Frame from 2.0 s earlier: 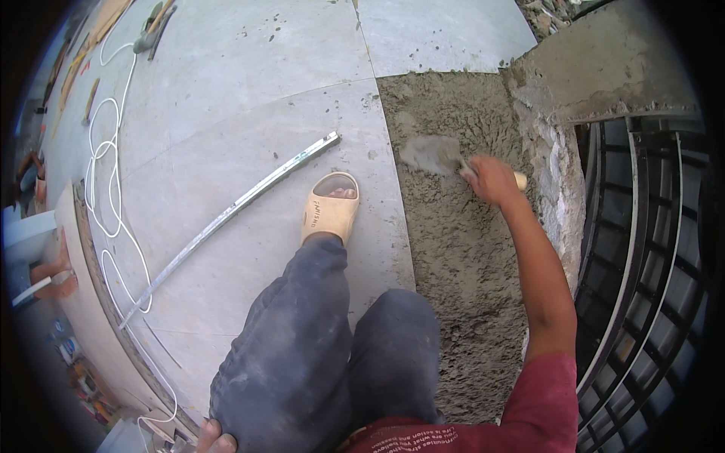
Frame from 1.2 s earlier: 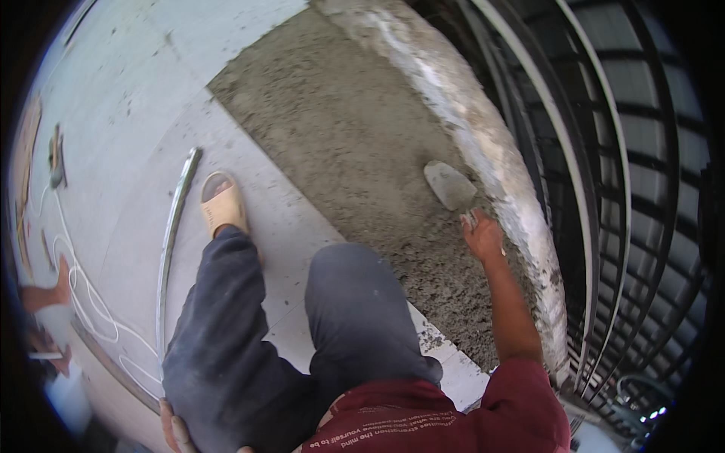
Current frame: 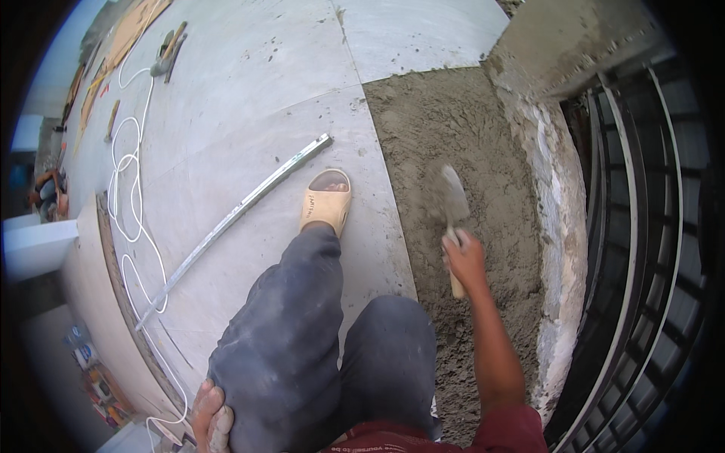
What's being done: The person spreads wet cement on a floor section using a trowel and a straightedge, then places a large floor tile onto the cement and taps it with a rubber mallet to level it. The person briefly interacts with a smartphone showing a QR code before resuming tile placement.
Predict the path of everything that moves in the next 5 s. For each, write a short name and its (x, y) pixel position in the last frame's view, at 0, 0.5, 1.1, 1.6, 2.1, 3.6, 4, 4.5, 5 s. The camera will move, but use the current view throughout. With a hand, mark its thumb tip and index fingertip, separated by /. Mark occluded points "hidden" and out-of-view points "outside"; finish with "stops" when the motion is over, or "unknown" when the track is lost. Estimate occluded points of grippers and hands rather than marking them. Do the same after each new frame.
steel trowel with wooden handle: (454, 204) (437, 169) (411, 105) (442, 198) (444, 217) (425, 183) (472, 234) (487, 325) (479, 353)
left hand: (263, 447)/(207, 408) (231, 435)/(176, 387) (217, 419)/(168, 366) (277, 420)/(210, 368) (299, 450)/(240, 399) (252, 437)/(191, 382) (248, 428)/(188, 374) (239, 421)/(174, 357) (221, 409)/(157, 341)
right hand: (444, 239)/(446, 241) (460, 179)/(465, 170) (419, 115)/(426, 127) (461, 208)/(473, 206) (463, 228)/(476, 221) (427, 214)/(434, 213) (463, 252)/(469, 257) (469, 348)/(466, 345) (458, 363)/(451, 363)

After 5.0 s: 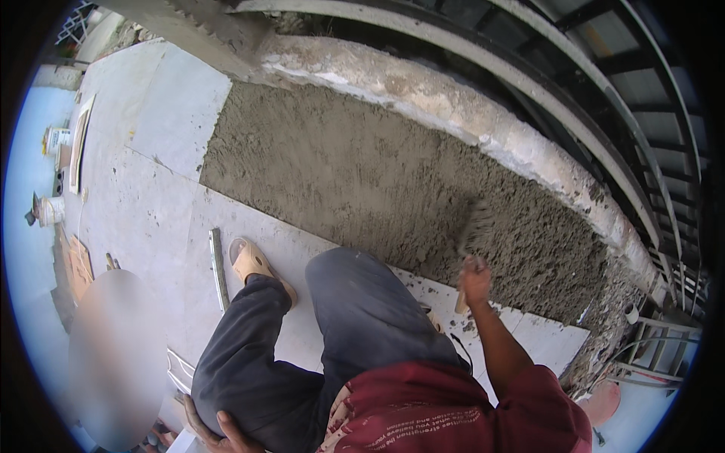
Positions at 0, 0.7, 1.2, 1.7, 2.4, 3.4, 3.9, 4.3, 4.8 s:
steel trowel with wooden handle: (475, 232) (471, 247) (461, 211) (510, 210) (495, 205) hidden hidden hidden hidden
left hand: (215, 415)/(183, 402) (213, 421)/(181, 406) (222, 422)/(192, 410) (230, 420)/(195, 408) (240, 415)/(201, 391) (165, 359)/(181, 356) (117, 340)/(136, 341) (169, 366)/(177, 365) (127, 382)/(130, 380)
right hand: (465, 257)/(462, 262) (458, 275)/(459, 272) (459, 220)/(465, 213) (505, 236)/(508, 234) (486, 225)/(497, 210) unknown

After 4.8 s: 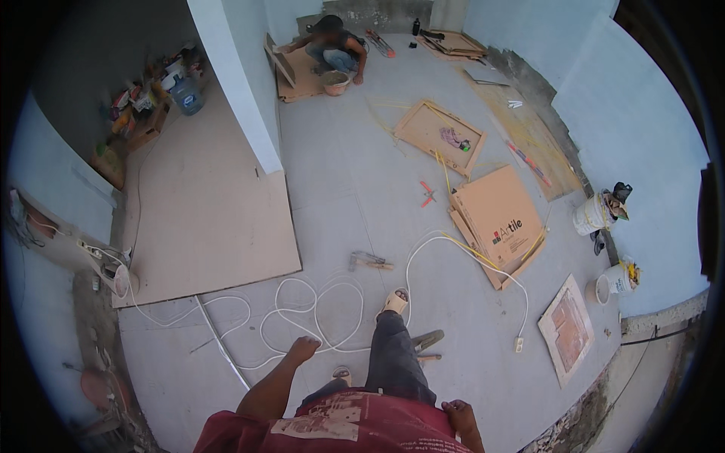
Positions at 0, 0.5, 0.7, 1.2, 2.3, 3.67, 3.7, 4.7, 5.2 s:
left hand: (315, 346)/(315, 347) (311, 285)/(309, 279) (331, 261)/(332, 261) (330, 153)/(330, 155) (357, 71)/(353, 76) (392, 26)/(390, 30) (392, 24)/(391, 28) (418, 18)/(416, 17) (424, 25)/(419, 30)
right hand: (446, 403)/(444, 406) (445, 293)/(442, 299) (443, 264)/(438, 265) (440, 166)/(439, 172) (426, 77)/(429, 86) (439, 32)/(439, 40) (439, 32)/(439, 40) (431, 40)/(439, 42) (429, 30)/(429, 36)

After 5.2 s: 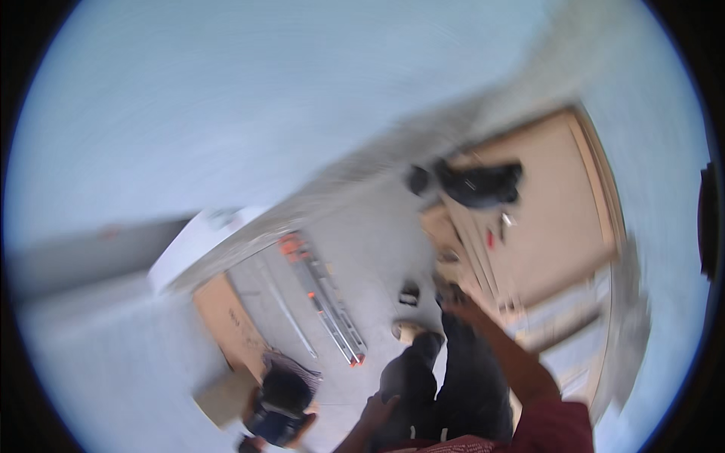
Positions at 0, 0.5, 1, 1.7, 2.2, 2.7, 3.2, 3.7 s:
black smartphone: (444, 290) (337, 399) (266, 446) outside outside outside outside outside
left hand: (396, 399)/(385, 396) (327, 406)/(344, 384) outside/(265, 435) outside outside outside/(247, 450) outside outside
right hand: (443, 309)/(448, 295) (365, 406)/(322, 386) (265, 443)/(210, 431) outside/(234, 450) outside/(238, 447) outside/(241, 449) (236, 440)/(239, 431) outside

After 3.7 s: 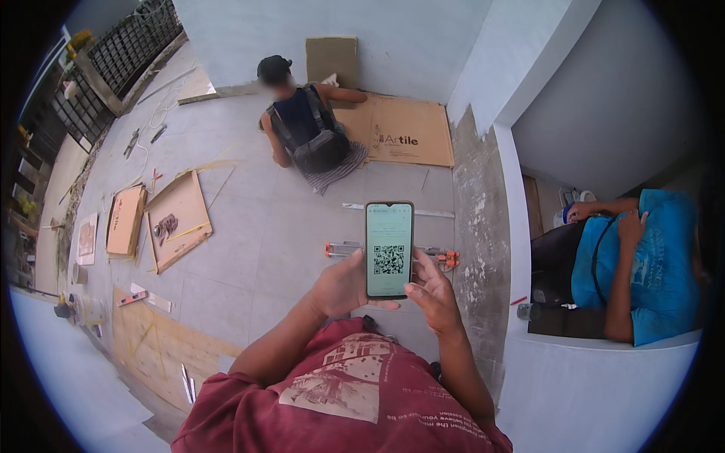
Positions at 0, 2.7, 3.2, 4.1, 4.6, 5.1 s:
black smartphone: (389, 250) (443, 285) (463, 288) (484, 291) (546, 276) (627, 227)
left hand: (358, 247)/(395, 248) (420, 277)/(457, 281) (439, 281)/(472, 281) (461, 285)/(494, 284) (540, 290)/(556, 265) (634, 264)/(629, 212)

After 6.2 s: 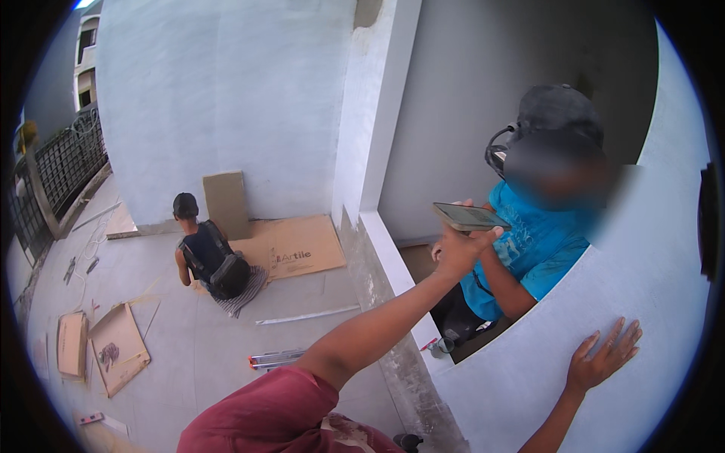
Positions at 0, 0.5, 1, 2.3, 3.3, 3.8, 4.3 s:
black smartphone: (469, 216) (470, 219) (467, 216) (469, 217) (423, 302) (366, 354) (358, 370)
left hand: (497, 232)/(471, 204) (499, 232)/(462, 206) (495, 229)/(464, 205) (496, 232)/(465, 206) (424, 310)/(432, 290) (343, 360)/(384, 350) (336, 372)/(379, 372)

